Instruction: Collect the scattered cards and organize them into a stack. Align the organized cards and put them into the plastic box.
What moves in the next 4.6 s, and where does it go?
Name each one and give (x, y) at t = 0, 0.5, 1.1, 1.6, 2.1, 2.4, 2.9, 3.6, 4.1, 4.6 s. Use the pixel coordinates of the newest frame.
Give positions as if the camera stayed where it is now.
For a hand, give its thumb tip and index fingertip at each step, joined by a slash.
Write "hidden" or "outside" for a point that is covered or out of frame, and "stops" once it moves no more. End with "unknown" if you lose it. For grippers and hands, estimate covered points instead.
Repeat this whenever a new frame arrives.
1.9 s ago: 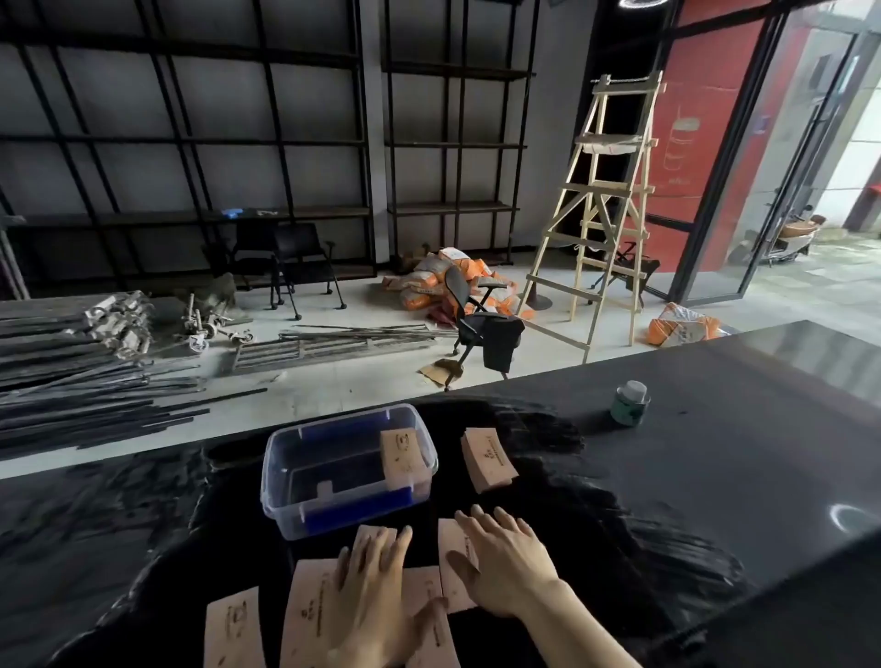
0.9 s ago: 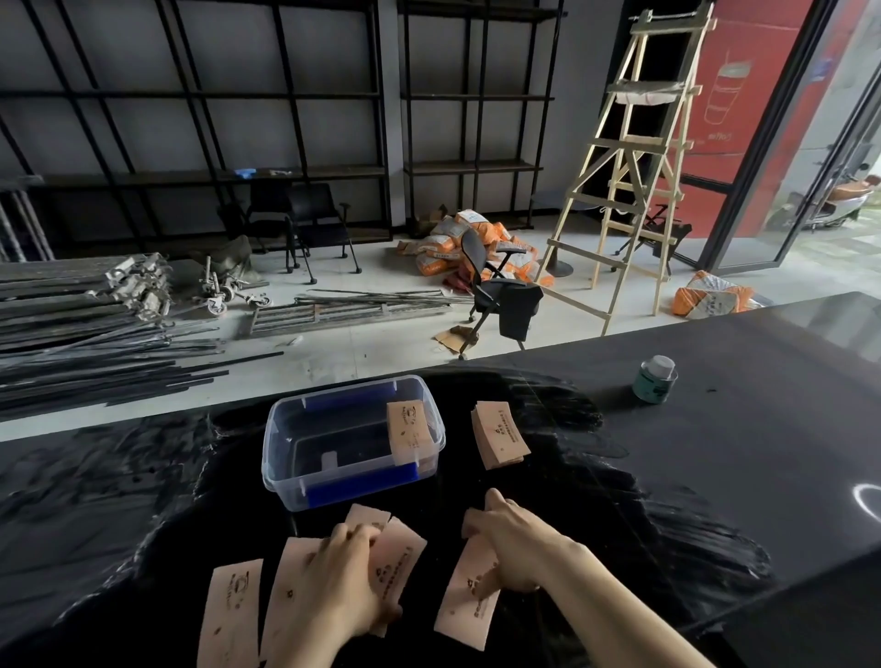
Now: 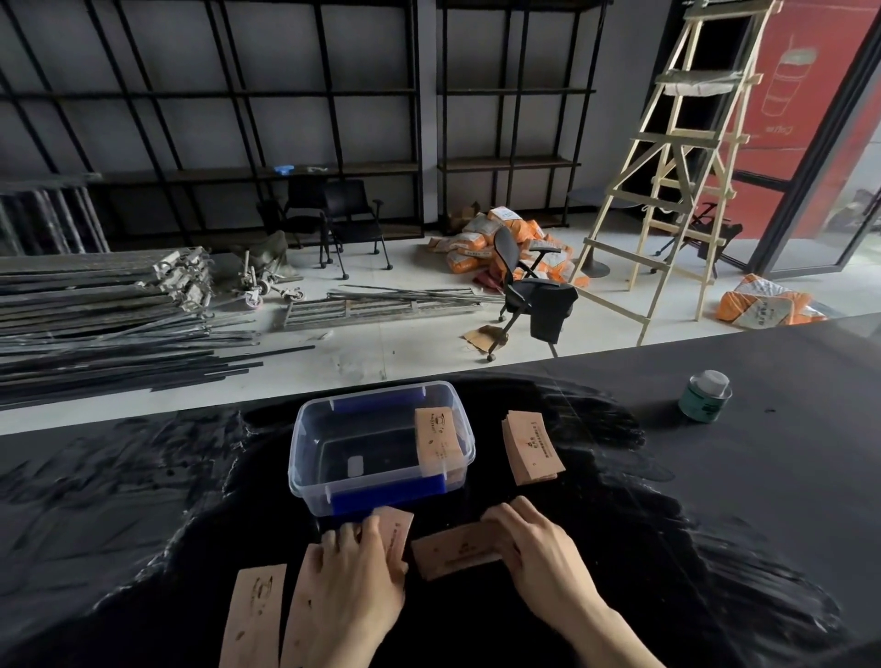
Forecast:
brown printed card: (255, 617) (255, 617) (255, 617) (255, 617) (255, 617) (255, 617) (296, 579) hidden hidden hidden
brown printed card: (303, 603) (303, 603) (305, 581) (307, 563) hidden hidden hidden hidden hidden hidden
brown printed card: (458, 548) (456, 538) (430, 552) (412, 549) (420, 545) (408, 553) (376, 565) (431, 527) (541, 443) hidden
left hand: (405, 553)/(382, 504) (423, 532)/(448, 512) (374, 530)/(390, 513) (346, 570)/(313, 538) (386, 535)/(412, 513) (382, 525)/(385, 514) (288, 593)/(298, 532) (425, 549)/(422, 521) (537, 452)/(516, 450) (525, 433)/(492, 429)
right hand: (494, 541)/(481, 522) (497, 540)/(484, 526) (473, 542)/(448, 507) (453, 539)/(435, 523) (454, 549)/(432, 505) (430, 547)/(417, 513) (411, 547)/(402, 525) (434, 539)/(445, 483) (551, 460)/(552, 446) (540, 434)/(547, 424)

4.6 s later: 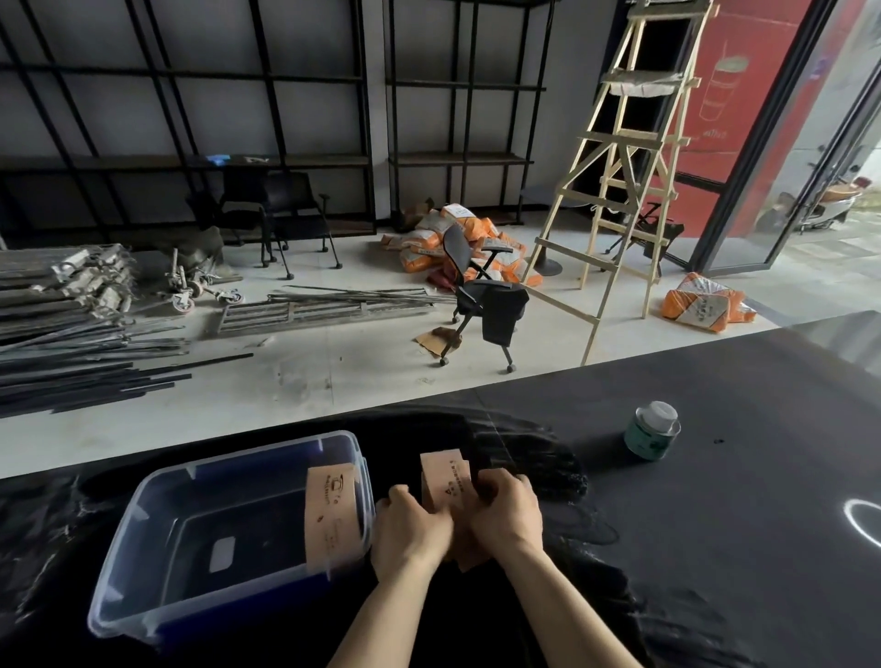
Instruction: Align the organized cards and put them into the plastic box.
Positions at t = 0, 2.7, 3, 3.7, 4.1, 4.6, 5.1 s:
stack of brown cards: (453, 501) hidden hidden outside outside outside outside

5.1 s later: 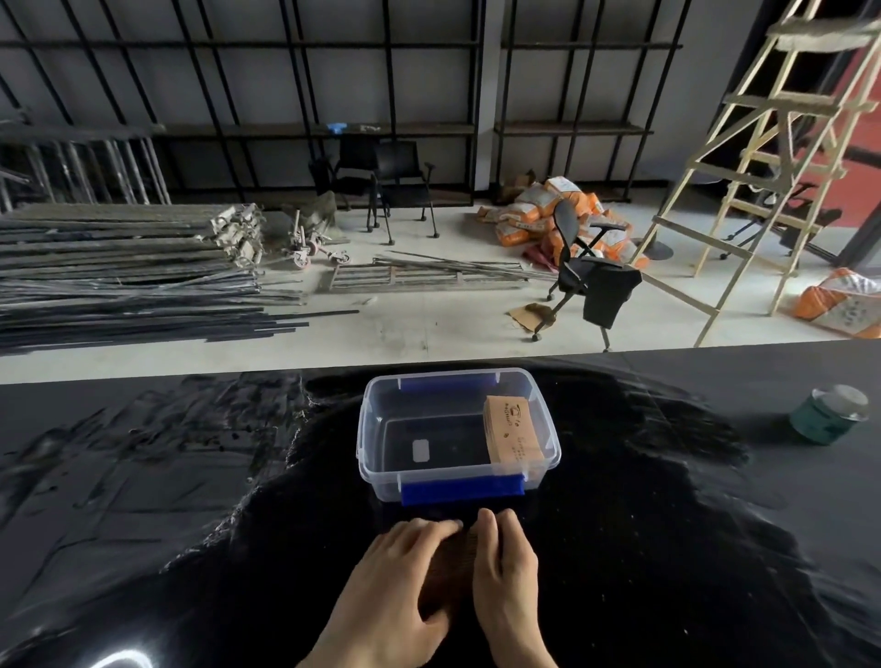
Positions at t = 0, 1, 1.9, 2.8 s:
stack of brown cards: (452, 565) (410, 453) (455, 466) (470, 475)
left hand: (462, 599)/(472, 519) (407, 445)/(409, 448) (458, 455)/(425, 455) (475, 460)/(452, 456)
right hand: (486, 517)/(478, 545) (462, 463)/(460, 429) (587, 483)/(592, 442) (570, 487)/(587, 447)

